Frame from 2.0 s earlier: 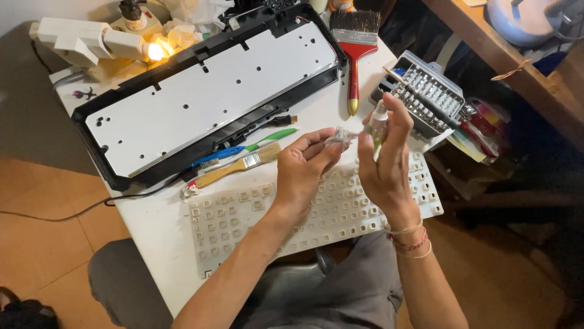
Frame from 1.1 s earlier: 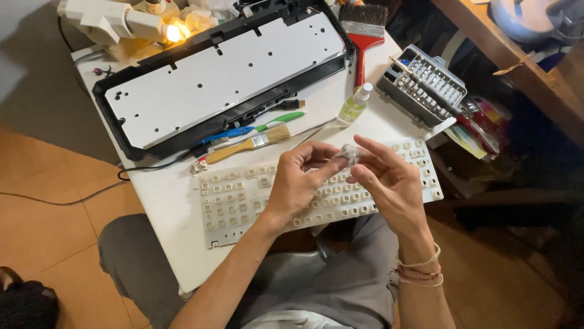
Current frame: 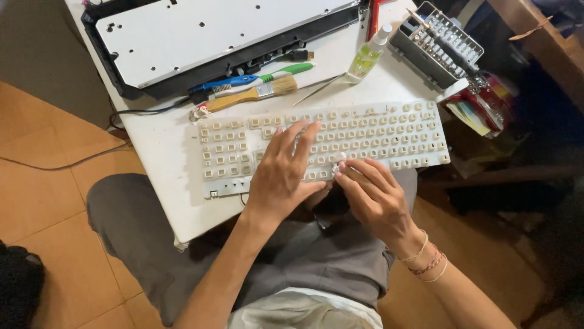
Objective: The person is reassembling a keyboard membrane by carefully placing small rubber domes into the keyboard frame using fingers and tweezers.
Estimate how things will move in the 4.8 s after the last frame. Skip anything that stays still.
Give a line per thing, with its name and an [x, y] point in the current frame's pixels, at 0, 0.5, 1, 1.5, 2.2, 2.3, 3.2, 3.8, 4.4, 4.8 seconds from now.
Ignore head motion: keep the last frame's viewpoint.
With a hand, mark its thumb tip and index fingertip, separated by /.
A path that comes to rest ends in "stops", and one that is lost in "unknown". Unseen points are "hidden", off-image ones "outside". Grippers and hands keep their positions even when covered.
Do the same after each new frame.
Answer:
white keyboard frame: [321, 148] [321, 148] [317, 137] [317, 137] [313, 132] [314, 132] [309, 127] [309, 131] stops
small crumpled cleaning tissue: [339, 166] [364, 156] [355, 163] [350, 172] [325, 148] [309, 153] [280, 153] [283, 159] [298, 152] [286, 160]
left hand: [321, 184]/[318, 123] [338, 186]/[322, 127] [336, 167]/[326, 140] [344, 182]/[341, 172] [312, 174]/[295, 115] [309, 177]/[295, 114] [292, 166]/[280, 105] [297, 181]/[277, 108] [292, 189]/[276, 109] [280, 174]/[277, 109]
right hand: [344, 181]/[336, 176] [368, 160]/[376, 146] [367, 163]/[365, 158] [353, 175]/[347, 161] [325, 147]/[326, 142] [309, 151]/[309, 145] [290, 156]/[289, 156] [289, 166]/[306, 172] [307, 158]/[313, 166] [297, 167]/[303, 169]

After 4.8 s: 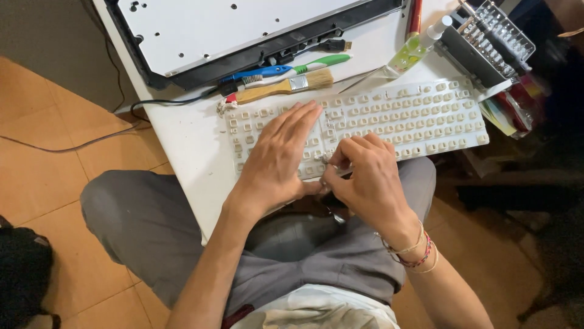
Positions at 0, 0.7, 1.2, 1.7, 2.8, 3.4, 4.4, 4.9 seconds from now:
small crumpled cleaning tissue: [325, 162] [327, 166] [322, 159] [354, 151] [333, 164] [331, 177] [399, 154] [444, 160]
left hand: [315, 176]/[320, 108] [336, 193]/[319, 107] [334, 192]/[320, 110] [333, 185]/[325, 115] [328, 192]/[318, 132] [335, 181]/[313, 136] [384, 169]/[369, 108] [374, 176]/[359, 114]
right hand: [335, 170]/[344, 173] [334, 170]/[329, 163] [333, 165]/[331, 165] [359, 155]/[355, 147] [335, 169]/[337, 161] [335, 174]/[335, 177] [406, 153]/[407, 154] [450, 163]/[450, 163]

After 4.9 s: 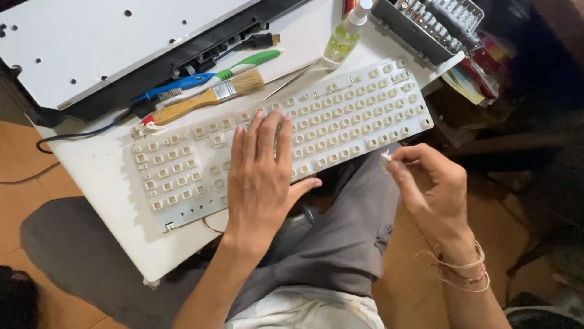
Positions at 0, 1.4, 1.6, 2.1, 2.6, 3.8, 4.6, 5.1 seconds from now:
white keyboard frame: [283, 143] [245, 157] [240, 163] [240, 163] [233, 170] stops
small crumpled cleaning tissue: [386, 160] [367, 159] [391, 140] [386, 140] [370, 144] [387, 107] [364, 124] [335, 139]
left hand: [319, 183]/[287, 121] [333, 173]/[307, 111] [357, 173]/[318, 105] [366, 153]/[354, 98] [355, 170]/[350, 109] [352, 178]/[347, 106] [359, 186]/[338, 88] [339, 181]/[318, 105]
right hand: [391, 162]/[392, 162] [374, 163]/[375, 166] [400, 144]/[398, 146] [391, 143]/[391, 145] [375, 144]/[375, 142] [392, 104]/[399, 108] [369, 127]/[371, 124] [343, 140]/[345, 139]

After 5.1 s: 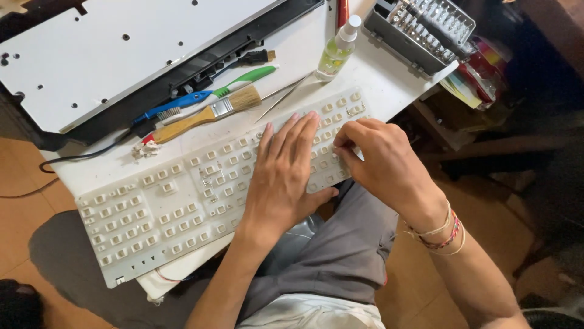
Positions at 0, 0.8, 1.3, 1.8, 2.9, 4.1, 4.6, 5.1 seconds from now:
white keyboard frame: [233, 185] [233, 185] [234, 185] [246, 191] [235, 196] [231, 194] [238, 194] [232, 195]
small crumpled cleaning tissue: [334, 149] [336, 156] [368, 129] [340, 122] [280, 138] [284, 127] [328, 119] [278, 131]
left hand: [339, 191]/[316, 118] [336, 190]/[315, 120] [350, 209]/[312, 110] [315, 222]/[270, 125] [285, 239]/[202, 138] [286, 234]/[191, 137] [281, 236]/[232, 152] [282, 226]/[232, 152]
right hand: [342, 150]/[344, 150] [336, 161]/[341, 161] [370, 136]/[380, 133] [345, 122]/[342, 118] [284, 138]/[279, 135] [290, 122]/[288, 117] [333, 116]/[329, 112] [285, 131]/[282, 123]

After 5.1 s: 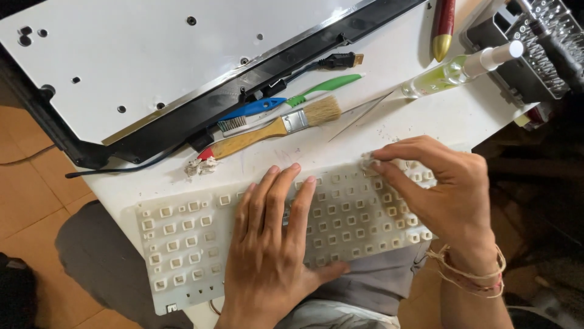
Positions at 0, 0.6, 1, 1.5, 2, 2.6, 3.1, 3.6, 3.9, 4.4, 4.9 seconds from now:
white keyboard frame: [301, 228] [305, 234] [305, 247] [298, 267] [283, 298] [291, 305] [288, 302] [291, 302] [294, 308] [321, 289] [329, 245]
small crumpled cleaning tissue: [369, 163] [292, 180] [251, 187] [259, 195] [266, 213] [273, 235] [283, 235] [293, 234] [299, 234] [362, 231] [371, 213]
left hand: [351, 264]/[311, 182] [352, 287]/[212, 177] [348, 288]/[200, 183] [347, 321]/[184, 200] outside/[158, 208] outside/[160, 210] outside/[166, 204] outside/[158, 209] outside/[173, 211] outside/[232, 200] [263, 260]/[285, 208]
right hand: [376, 164]/[376, 155] [291, 178]/[285, 179] [254, 182]/[247, 187] [267, 192]/[258, 189] [264, 215]/[268, 237] [288, 237]/[282, 235] [286, 224]/[259, 250] [279, 211]/[256, 217] [310, 225]/[311, 207] [372, 229]/[407, 215] [378, 220]/[374, 212]

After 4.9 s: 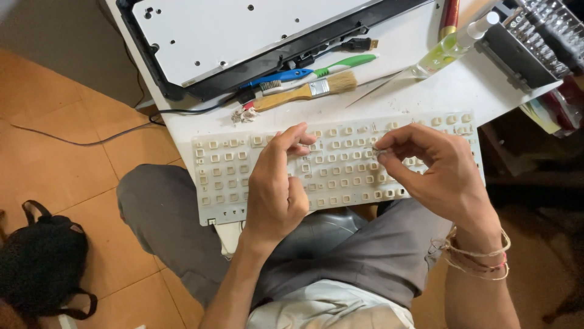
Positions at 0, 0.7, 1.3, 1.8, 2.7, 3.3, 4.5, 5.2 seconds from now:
white keyboard frame: [338, 167] [328, 165] [326, 170] [320, 170] [321, 170] [326, 170] [333, 167] [331, 169]
small crumpled cleaning tissue: [375, 152] [321, 159] [308, 156] [298, 153] [319, 156] [312, 164] [345, 172] [336, 173]
left hand: [284, 180]/[304, 129] [261, 178]/[241, 123] [265, 178]/[245, 120] [260, 161]/[243, 118] [257, 159]/[247, 118] [269, 160]/[259, 120] [362, 211]/[319, 127] [351, 215]/[322, 128]
right hand: [381, 157]/[378, 150] [333, 158]/[319, 151] [298, 151]/[306, 167] [305, 153]/[303, 157] [326, 155]/[324, 161] [316, 167]/[315, 166] [353, 175]/[352, 172] [352, 171]/[339, 171]

